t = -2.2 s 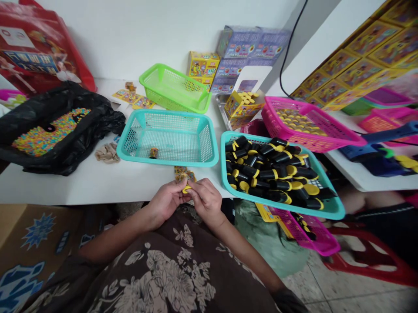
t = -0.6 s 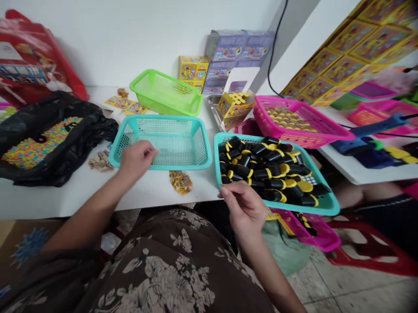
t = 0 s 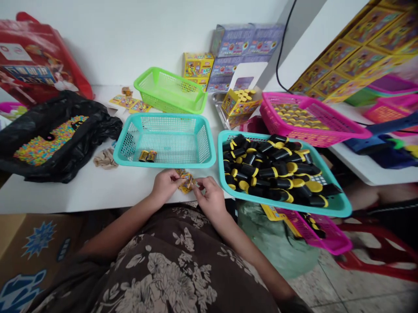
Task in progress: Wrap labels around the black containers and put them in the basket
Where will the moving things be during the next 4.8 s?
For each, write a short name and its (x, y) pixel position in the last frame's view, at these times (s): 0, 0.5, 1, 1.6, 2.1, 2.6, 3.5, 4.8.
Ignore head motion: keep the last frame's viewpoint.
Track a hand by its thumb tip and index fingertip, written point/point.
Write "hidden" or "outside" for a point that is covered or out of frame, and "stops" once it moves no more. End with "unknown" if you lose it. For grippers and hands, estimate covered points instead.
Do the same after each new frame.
black container with yellow lid: hidden hidden hidden (204, 189) (203, 193) (196, 191) (193, 194) (191, 186)
yellow printed label sleeve: (185, 177) (189, 182) (186, 182) (190, 187) (190, 192) (188, 192) (186, 196) (185, 186)
left hand: (185, 179)/(179, 182) (190, 183)/(187, 188) (193, 189)/(180, 192) (194, 192)/(182, 195) (193, 199)/(184, 194) (192, 196)/(190, 191) (191, 183)/(191, 190) (183, 177)/(192, 184)
right hand: (193, 184)/(194, 183) (197, 187)/(195, 188) (249, 173)/(243, 167) (202, 195)/(194, 187) (202, 200)/(201, 193) (193, 198)/(194, 190) (185, 201)/(186, 191) (188, 191)/(188, 181)

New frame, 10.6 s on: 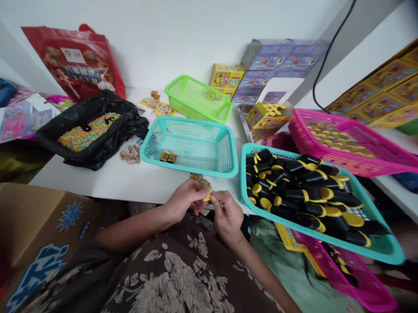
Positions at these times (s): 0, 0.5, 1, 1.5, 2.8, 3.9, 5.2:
black container with yellow lid: (205, 193) (180, 156) (160, 154) stops
black container with yellow lid: hidden hidden hidden hidden (213, 201) (208, 195) (209, 192)
yellow printed label sleeve: (204, 190) (178, 156) (168, 155) (160, 154) stops
thin pick tool: (219, 203) (215, 194) (220, 209) (207, 208) hidden hidden hidden
left hand: (211, 188)/(204, 189) (184, 160)/(182, 149) (165, 139)/(162, 143) (136, 159)/(135, 161) (199, 182)/(198, 186) (202, 182)/(197, 184) (205, 198)/(199, 198)
right hand: (213, 198)/(210, 196) (218, 197)/(214, 191) (222, 214)/(218, 211) (213, 213)/(210, 214) (210, 204)/(212, 197) (203, 199)/(209, 191) (209, 191)/(211, 188)

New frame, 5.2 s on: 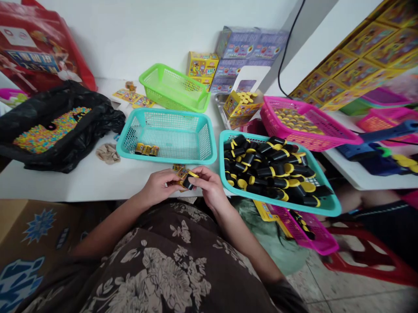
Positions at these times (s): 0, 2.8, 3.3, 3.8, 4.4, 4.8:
right hand: (189, 179)/(192, 175) (228, 247)/(235, 248) unknown

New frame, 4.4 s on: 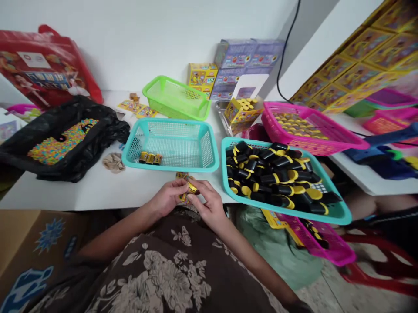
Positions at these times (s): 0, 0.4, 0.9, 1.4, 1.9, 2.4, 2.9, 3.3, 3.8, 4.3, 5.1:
black container with yellow lid: (189, 189) (187, 183) (179, 182) (185, 186) (187, 185) (189, 187) (167, 153) (167, 157) (167, 161) stops
yellow printed label sleeve: (185, 192) (183, 182) (177, 180) (184, 184) (187, 182) (186, 187) (165, 154) (166, 157) (167, 161) stops
left hand: (189, 187)/(190, 188) (178, 177)/(184, 185) (176, 176)/(178, 178) (180, 178)/(184, 180) (186, 179)/(191, 184) (191, 184)/(189, 183) (172, 154)/(168, 149) (174, 154)/(164, 151) (191, 188)/(183, 189) (191, 185)/(187, 187) (183, 181)/(184, 179)
right hand: (190, 195)/(187, 181) (186, 189)/(185, 180) (182, 188)/(180, 177) (186, 192)/(183, 180) (191, 191)/(187, 183) (196, 185)/(192, 184) (194, 191)/(192, 192) (194, 194)/(192, 195) (200, 193)/(199, 194) (195, 187)/(197, 191) (201, 182)/(201, 186)

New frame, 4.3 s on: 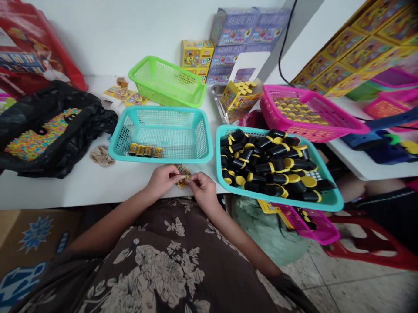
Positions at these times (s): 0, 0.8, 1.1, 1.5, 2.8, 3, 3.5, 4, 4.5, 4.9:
black container with yellow lid: hidden hidden hidden hidden (189, 177) (188, 175) (185, 173) (184, 174) (184, 170) (186, 169)
yellow printed label sleeve: (184, 177) (183, 174) (183, 175) (183, 176) (184, 185) (184, 186) (180, 181) (180, 184) (180, 180) (181, 180)
left hand: (183, 177)/(179, 179) (175, 173)/(176, 171) (182, 177)/(178, 184) (186, 179)/(177, 184) (188, 187)/(186, 187) (188, 190)/(186, 187) (185, 185)/(184, 185) (183, 181)/(180, 183) (185, 185)/(184, 184) (183, 182)/(185, 184)
right hand: (188, 179)/(189, 183) (193, 173)/(193, 178) (191, 179)/(190, 183) (226, 155)/(225, 158) (191, 171)/(194, 171) (191, 171)/(196, 170) (188, 170)/(195, 170) (186, 171)/(193, 171) (187, 167)/(194, 169) (189, 166)/(197, 167)

